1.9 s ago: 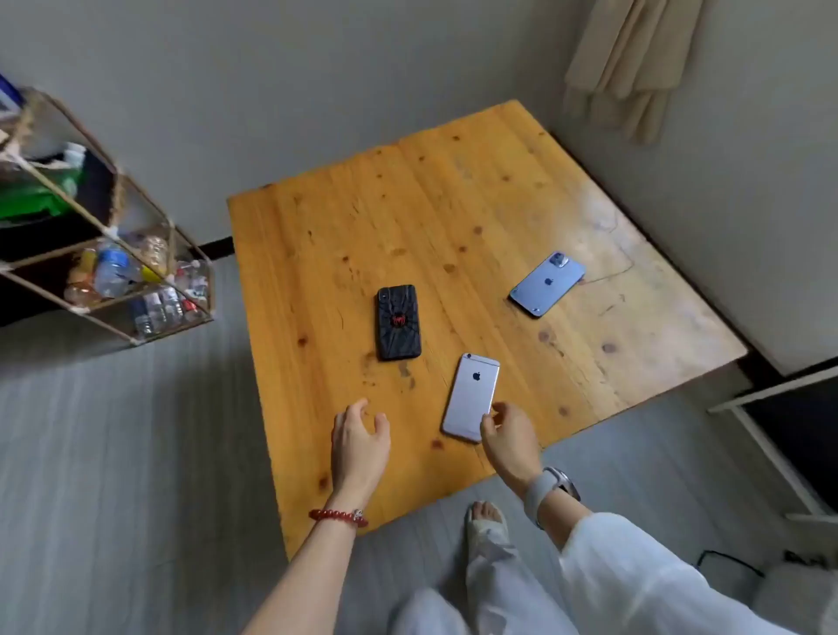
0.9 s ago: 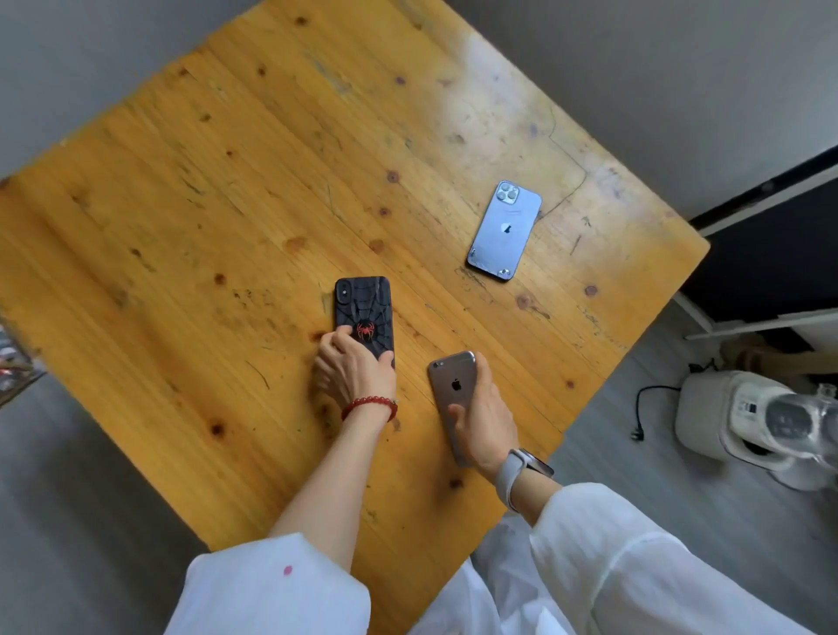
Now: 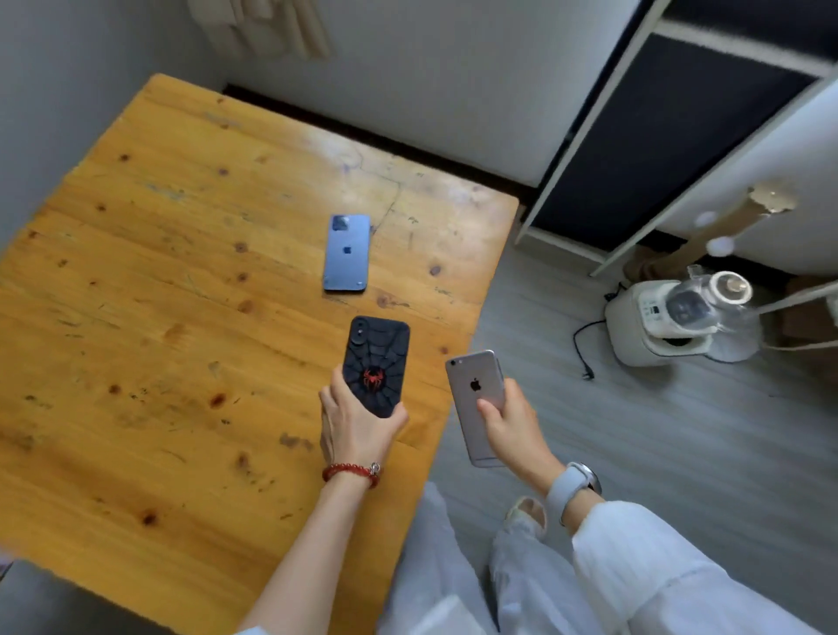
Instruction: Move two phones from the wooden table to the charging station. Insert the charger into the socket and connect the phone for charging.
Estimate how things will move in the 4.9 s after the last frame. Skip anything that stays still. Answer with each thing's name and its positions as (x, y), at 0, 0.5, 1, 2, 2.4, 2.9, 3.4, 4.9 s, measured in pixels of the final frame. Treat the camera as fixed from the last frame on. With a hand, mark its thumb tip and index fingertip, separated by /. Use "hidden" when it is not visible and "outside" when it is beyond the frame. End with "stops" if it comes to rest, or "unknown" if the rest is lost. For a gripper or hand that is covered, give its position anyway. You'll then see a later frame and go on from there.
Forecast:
black phone with spider case: (375, 369) outside outside outside hidden outside outside outside
silver iPhone: (478, 406) outside outside outside outside outside outside outside
left hand: (402, 402)/(340, 362) (808, 476)/(796, 452) outside outside outside outside outside outside
right hand: (481, 397)/(487, 398) outside outside outside outside outside outside outside

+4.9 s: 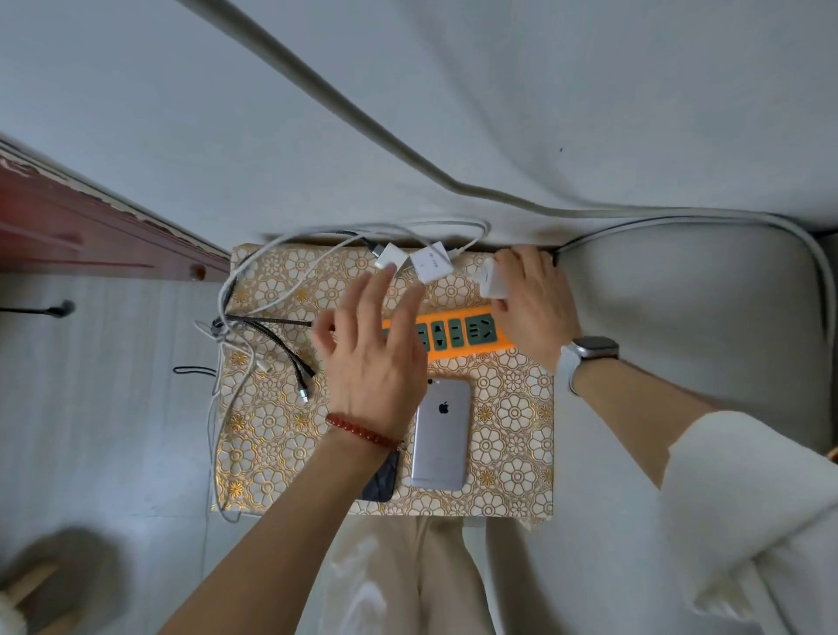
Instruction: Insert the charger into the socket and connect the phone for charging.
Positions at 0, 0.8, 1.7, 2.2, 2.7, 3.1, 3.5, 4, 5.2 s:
white rounded charger with cable: (494, 278) (503, 319) (473, 334) (472, 333) (471, 336) (460, 345) (456, 349) (439, 368) (489, 410)
left hand: (399, 326)/(410, 284) (360, 341)/(353, 337) (376, 440)/(344, 447) (387, 420)/(343, 442) (364, 450)/(346, 446) (353, 477)/(341, 473) (247, 469)/(250, 491) (238, 406)/(245, 433) (189, 572)/(192, 610)
right hand: (502, 297)/(503, 265) (500, 324)/(504, 288) (477, 353)/(459, 305) (474, 340)/(456, 309) (505, 332)/(472, 290) (403, 486)/(395, 476) (499, 447)/(495, 388) (307, 508)/(333, 446) (484, 577)/(477, 583)

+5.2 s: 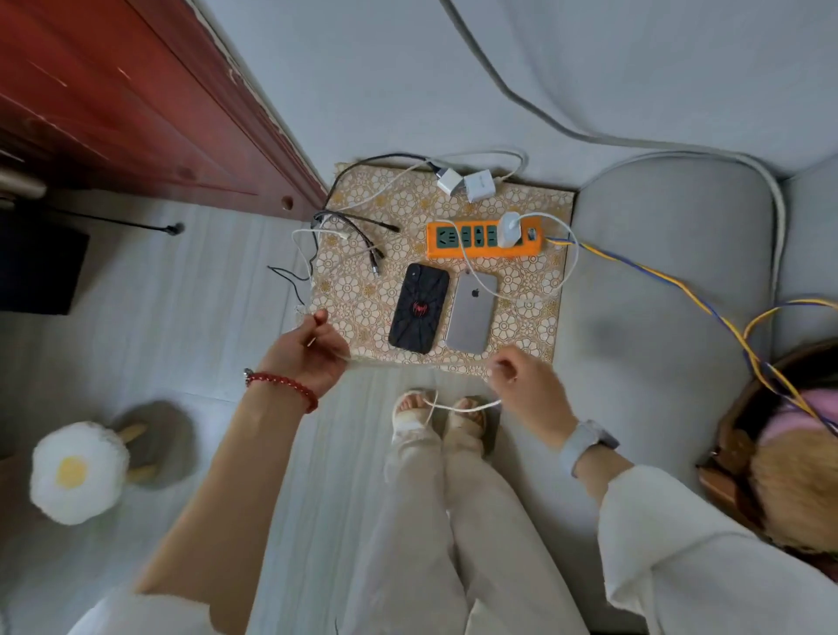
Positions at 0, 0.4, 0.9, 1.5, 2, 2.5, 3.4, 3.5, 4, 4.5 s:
left hand: (319, 311)/(327, 316) (319, 363)/(287, 351) (426, 404)/(438, 407) (323, 403)/(331, 406) (380, 373)/(387, 371) (452, 397)/(461, 418) (491, 337)/(450, 299) (488, 336)/(449, 298) (501, 334)/(488, 339) (491, 318)/(479, 331)
right hand: (492, 363)/(487, 369) (498, 373)/(479, 365) (445, 370)/(424, 345) (554, 330)/(528, 335) (461, 388)/(456, 389) (492, 354)/(470, 362) (512, 371)/(507, 379) (512, 371)/(507, 383) (500, 372)/(491, 369) (501, 363)/(493, 357)

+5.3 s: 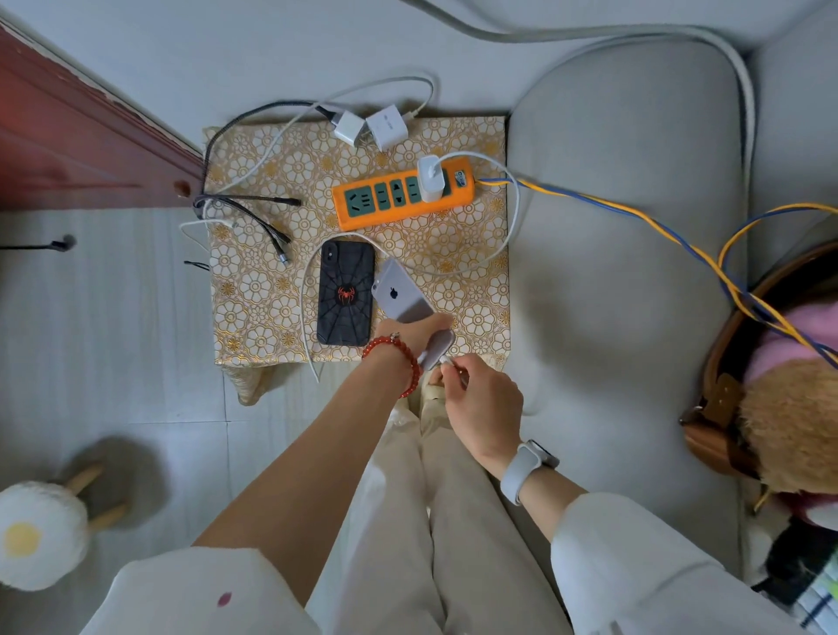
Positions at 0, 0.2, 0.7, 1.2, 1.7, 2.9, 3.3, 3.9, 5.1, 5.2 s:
silver iPhone: (410, 308) (428, 304) (476, 298) stops
white square charger with cable: (386, 127) (386, 127) (386, 127) (386, 127) (386, 127) (376, 127) (385, 135) (405, 214) (399, 187) (398, 188)
left hand: (453, 320)/(430, 331) (469, 324)/(433, 326) (499, 332)/(449, 307) (326, 280)/(294, 242) (311, 307)/(311, 288) (269, 220)/(275, 210) (252, 262)/(262, 255) (301, 285)/(303, 279) (282, 272)/(286, 273) (279, 271)/(284, 272)
right hand: (448, 358)/(451, 361) (459, 364)/(457, 365) (528, 311)/(515, 293) (462, 285)/(448, 259) (412, 280)/(398, 274) (408, 79)/(388, 81) (393, 151)/(379, 158) (398, 196)/(397, 189) (394, 175)/(412, 179) (396, 178)/(411, 181)

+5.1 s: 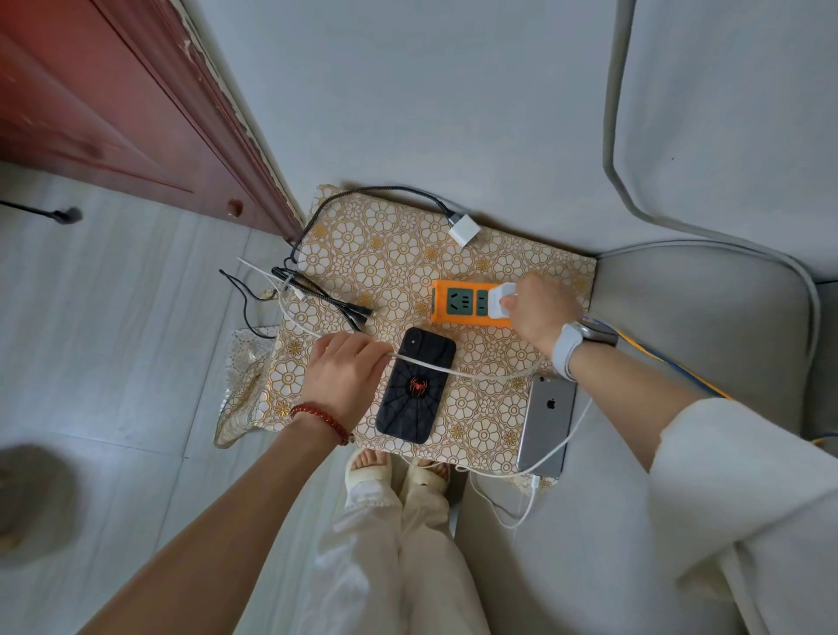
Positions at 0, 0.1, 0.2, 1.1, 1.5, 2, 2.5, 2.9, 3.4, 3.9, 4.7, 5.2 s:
black phone with spider case: (416, 385) (416, 385) (416, 385) (416, 385) (416, 385) (416, 385) (416, 385) (416, 385) (416, 385) (422, 381) (458, 412) (464, 420)
white square charger with cable: (501, 300) (500, 301) (500, 300) (509, 306) (525, 319) (524, 322) (520, 325) (517, 319) (508, 303) (505, 302) (517, 308) (508, 301)
left hand: (381, 359)/(380, 358) (378, 357)/(378, 357) (377, 354)/(376, 354) (315, 332)/(320, 335) (279, 269)/(307, 289) (361, 410)/(370, 364) (325, 441)/(360, 454) (380, 512)/(399, 523) (428, 415)/(385, 384) (446, 402)/(388, 382) (480, 395)/(442, 410) (486, 412)/(431, 421)
right hand: (508, 293)/(520, 299) (509, 296)/(518, 300) (508, 296)/(519, 298) (569, 273)/(550, 256) (374, 421)/(381, 319) (448, 349)/(421, 355) (414, 531)/(377, 568) (514, 436)/(496, 453) (493, 450)/(481, 471) (489, 466)/(476, 478) (491, 469)/(493, 500) (477, 477)/(480, 503)

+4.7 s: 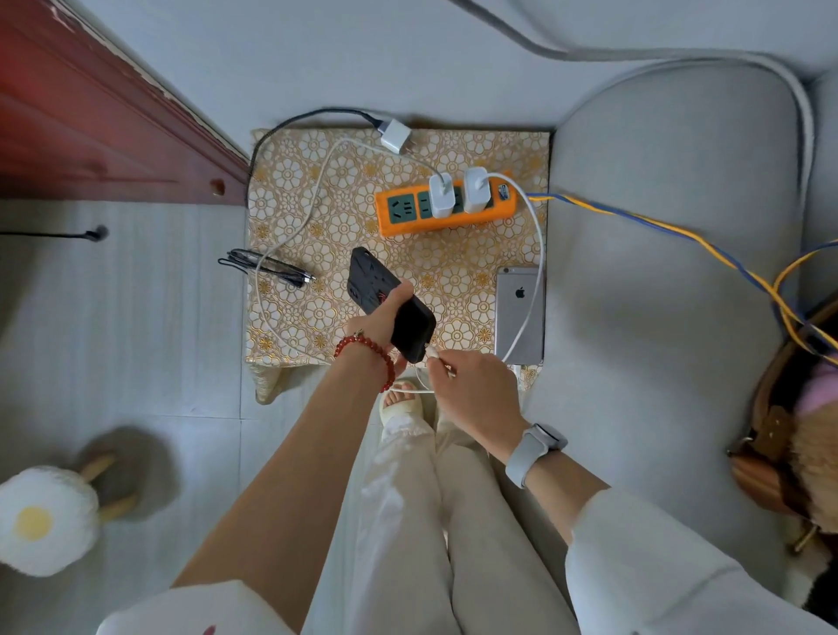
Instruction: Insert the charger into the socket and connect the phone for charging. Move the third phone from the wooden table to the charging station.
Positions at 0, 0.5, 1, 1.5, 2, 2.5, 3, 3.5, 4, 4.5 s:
black phone with spider case: (389, 302) (405, 312) (469, 299) (453, 310) (453, 310) (453, 310) hidden hidden hidden hidden
left hand: (417, 287)/(399, 315) (438, 306)/(399, 330) (490, 329)/(435, 308) (306, 277)/(241, 267) (329, 427)/(340, 412) (233, 438)/(222, 395) unknown
right hand: (437, 352)/(444, 380) (434, 365)/(445, 390) (532, 304)/(519, 294) (469, 237)/(458, 209) (410, 259)/(400, 275) (356, 382)/(322, 365) unknown

